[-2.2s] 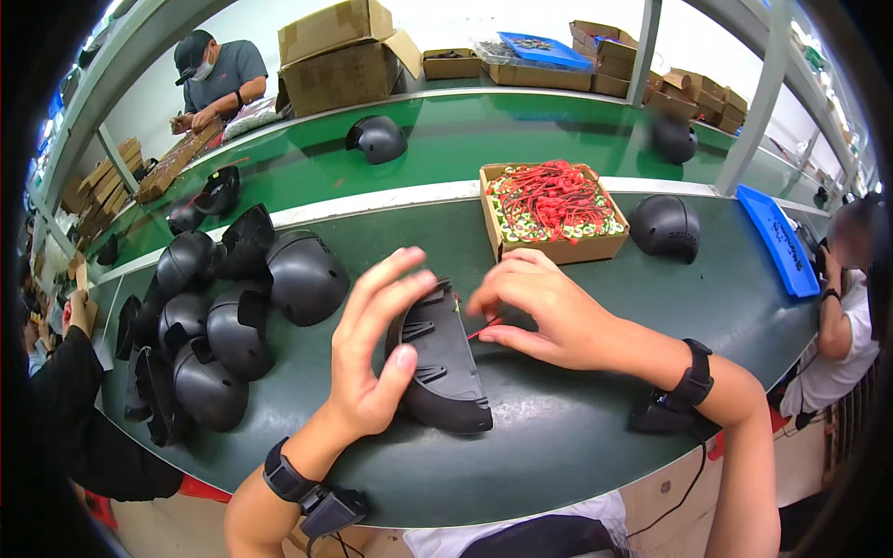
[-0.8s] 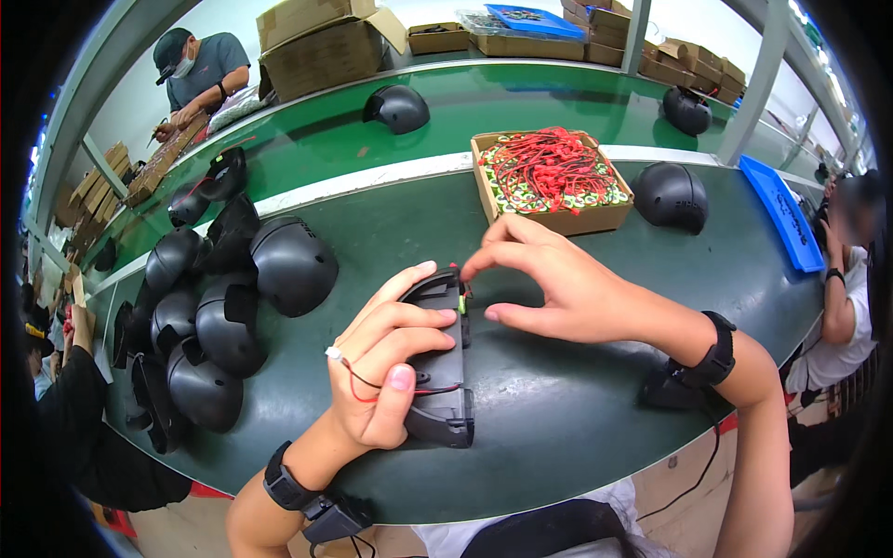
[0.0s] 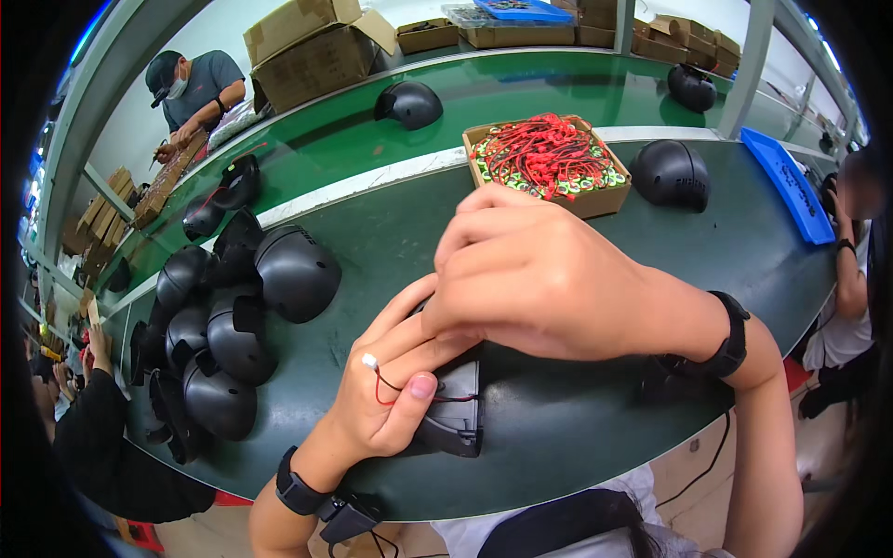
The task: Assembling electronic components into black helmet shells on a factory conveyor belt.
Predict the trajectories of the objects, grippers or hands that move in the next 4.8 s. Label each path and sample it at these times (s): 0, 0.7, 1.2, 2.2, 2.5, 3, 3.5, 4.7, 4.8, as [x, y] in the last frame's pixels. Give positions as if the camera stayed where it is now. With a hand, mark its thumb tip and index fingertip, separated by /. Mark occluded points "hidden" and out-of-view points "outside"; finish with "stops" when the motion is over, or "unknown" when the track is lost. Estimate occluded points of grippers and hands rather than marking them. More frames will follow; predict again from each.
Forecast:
black half shell with red wires: [444, 384] [457, 371] [461, 370] [459, 387] [464, 386] [467, 391] stops
plain black half shell: [671, 176] [671, 176] [669, 176] [545, 377] [545, 376] [549, 382] stops
left hand: [437, 375]/[476, 336] [424, 372]/[468, 329] [423, 372]/[464, 326] [443, 391]/[483, 340] [447, 393]/[484, 340] [456, 401]/[492, 344] [458, 403]/[494, 346] [458, 407]/[489, 358] [458, 405]/[489, 356]
right hand: [468, 331]/[445, 310] [483, 329]/[449, 281] [672, 179]/[673, 140] [562, 445]/[511, 279] [580, 453]/[512, 274] [590, 454]/[504, 283] [595, 464]/[507, 288] [586, 445]/[494, 286] [589, 443]/[494, 286]

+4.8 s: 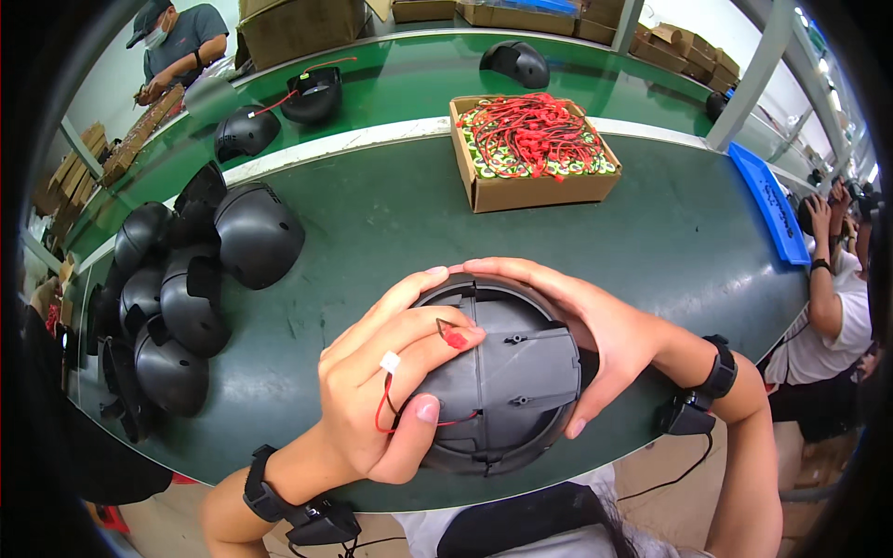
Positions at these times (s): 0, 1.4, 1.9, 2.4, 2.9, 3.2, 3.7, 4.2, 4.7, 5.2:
black half shell with red wires: [445, 379] [388, 316] [412, 344] [411, 349] [422, 354] [420, 355] [433, 364] [442, 368] [412, 319] [424, 288]
plain black half shell: [532, 374] [663, 207] stops
vented black half shell: [515, 63] [568, 66] [494, 312] [486, 336] [495, 342] [495, 343] [504, 347] [505, 348] [493, 327] [472, 341]
left hand: [431, 391]/[467, 338] [377, 360]/[409, 299] [389, 355]/[423, 294] [400, 365]/[430, 299] [406, 373]/[437, 309] [403, 376]/[435, 313] [413, 381]/[445, 321] [415, 392]/[445, 336] [377, 304]/[371, 241] [420, 342]/[371, 236]
right hand: [566, 439]/[476, 261] [564, 53]/[583, 53] [527, 315]/[548, 267] [497, 346]/[458, 242] [487, 347]/[457, 255] [486, 344]/[459, 255] [487, 346]/[443, 247] [521, 261]/[428, 252] [507, 246]/[453, 222] [538, 257]/[486, 207]

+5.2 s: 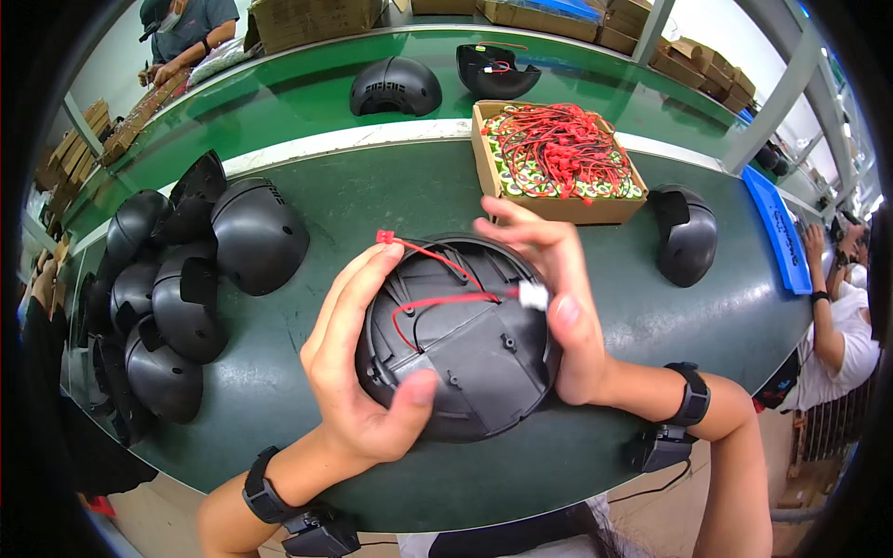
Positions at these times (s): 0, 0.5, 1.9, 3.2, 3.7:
black half shell with red wires: [435, 307] [444, 305] [649, 84] stops
vented black half shell: [488, 370] [465, 384] [654, 100] stops
black half shell with red wires: [495, 73] [495, 73] [544, 85] [418, 348] [424, 376]
left hand: [436, 372]/[383, 252] [372, 358]/[387, 251] [425, 376]/[426, 333] [460, 417]/[418, 344] [406, 370]/[411, 341]
right hand: [568, 292]/[506, 225] [523, 426]/[481, 226] [533, 65]/[554, 66] [515, 383]/[490, 356] [438, 316]/[384, 246]

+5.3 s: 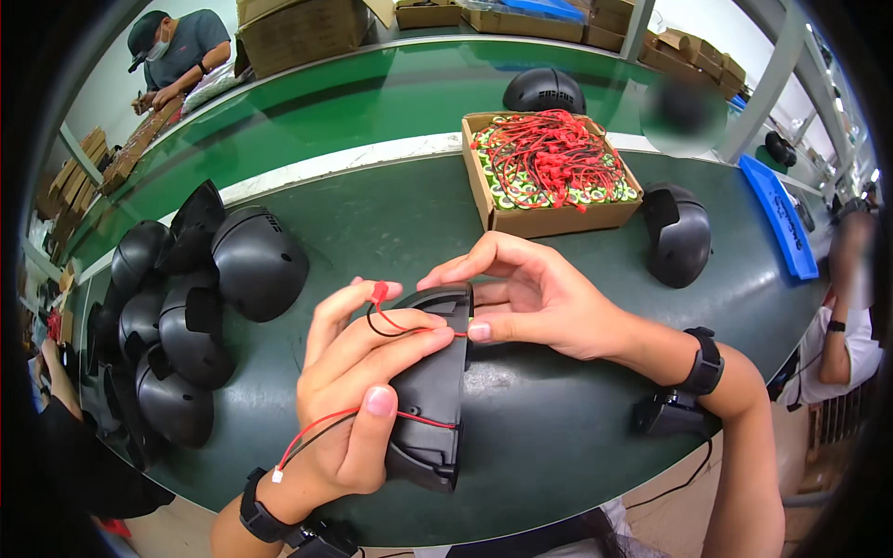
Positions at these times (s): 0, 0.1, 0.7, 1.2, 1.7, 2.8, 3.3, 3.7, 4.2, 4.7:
black half shell with red wires: [428, 388] [430, 384] [433, 386] [424, 397] [433, 403] [459, 415] [452, 421] [442, 379] [425, 324] [478, 20]
vented black half shell: [544, 92] [544, 92] [544, 92] [590, 89] [553, 376] [547, 412] [542, 410] [530, 401] [456, 397] [472, 72]
left hand: [400, 385]/[438, 333] [400, 391]/[453, 338] [401, 407]/[447, 363] [393, 390]/[444, 354] [411, 385]/[458, 343] [436, 441]/[482, 390] [421, 437]/[474, 390] [372, 376]/[407, 299] [315, 314]/[392, 262] [293, 291]/[367, 296]
right hand: [473, 325]/[451, 281] [469, 333]/[451, 285] [549, 88]/[542, 43] [613, 128]/[606, 75] [584, 395]/[557, 373] [555, 347]/[484, 295] [548, 301]/[464, 305] [556, 292]/[474, 272] [499, 440]/[500, 224] [547, 81]/[528, 11]

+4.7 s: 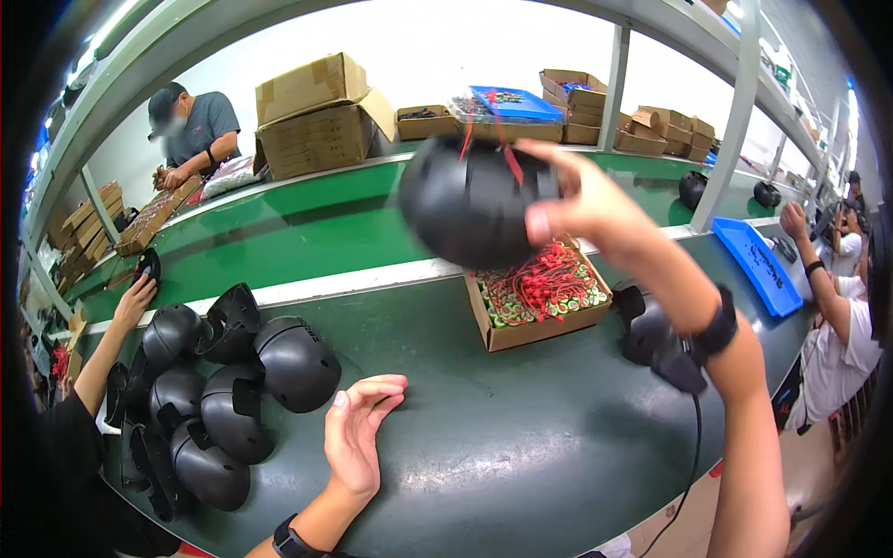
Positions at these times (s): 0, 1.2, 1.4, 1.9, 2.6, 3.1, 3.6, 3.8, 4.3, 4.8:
plain black half shell: [642, 325] [665, 314] [668, 382] [374, 361] [387, 376] stops
black half shell with red wires: [477, 174] [596, 182] stops
vented black half shell: [474, 226] [599, 201] stops
left hand: [337, 387]/[395, 392] [388, 395]/[408, 409] [382, 389]/[403, 404] [454, 476]/[435, 463] outside unknown
right hand: [529, 229]/[516, 148] [656, 312]/[661, 269] [670, 402]/[660, 336] [398, 384]/[372, 317] [531, 453]/[519, 431] [530, 459]/[512, 442] [522, 459]/[502, 437] [522, 462]/[502, 439] stops

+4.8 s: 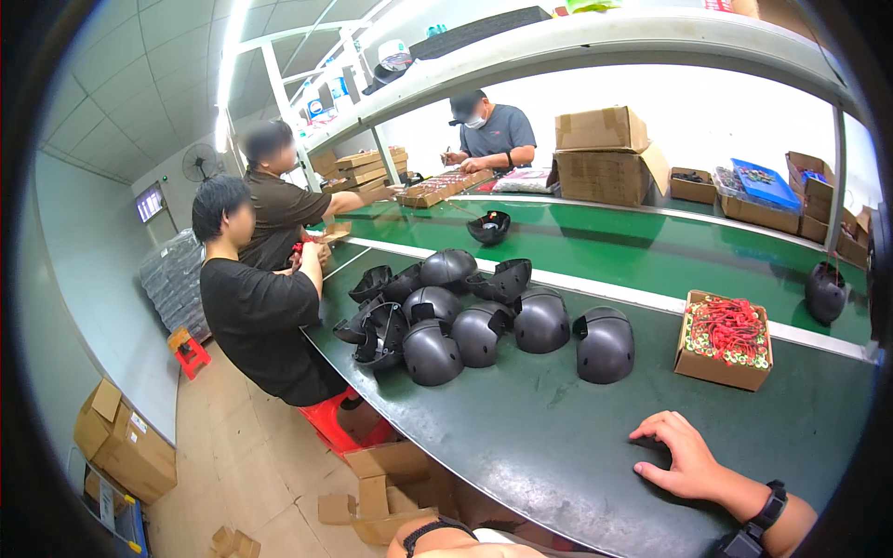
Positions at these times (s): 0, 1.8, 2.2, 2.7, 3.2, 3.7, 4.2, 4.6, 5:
plain black half shell: [604, 345] [604, 345] [604, 345] [604, 345] [604, 345] [604, 345] [604, 345] [604, 345] [581, 325]

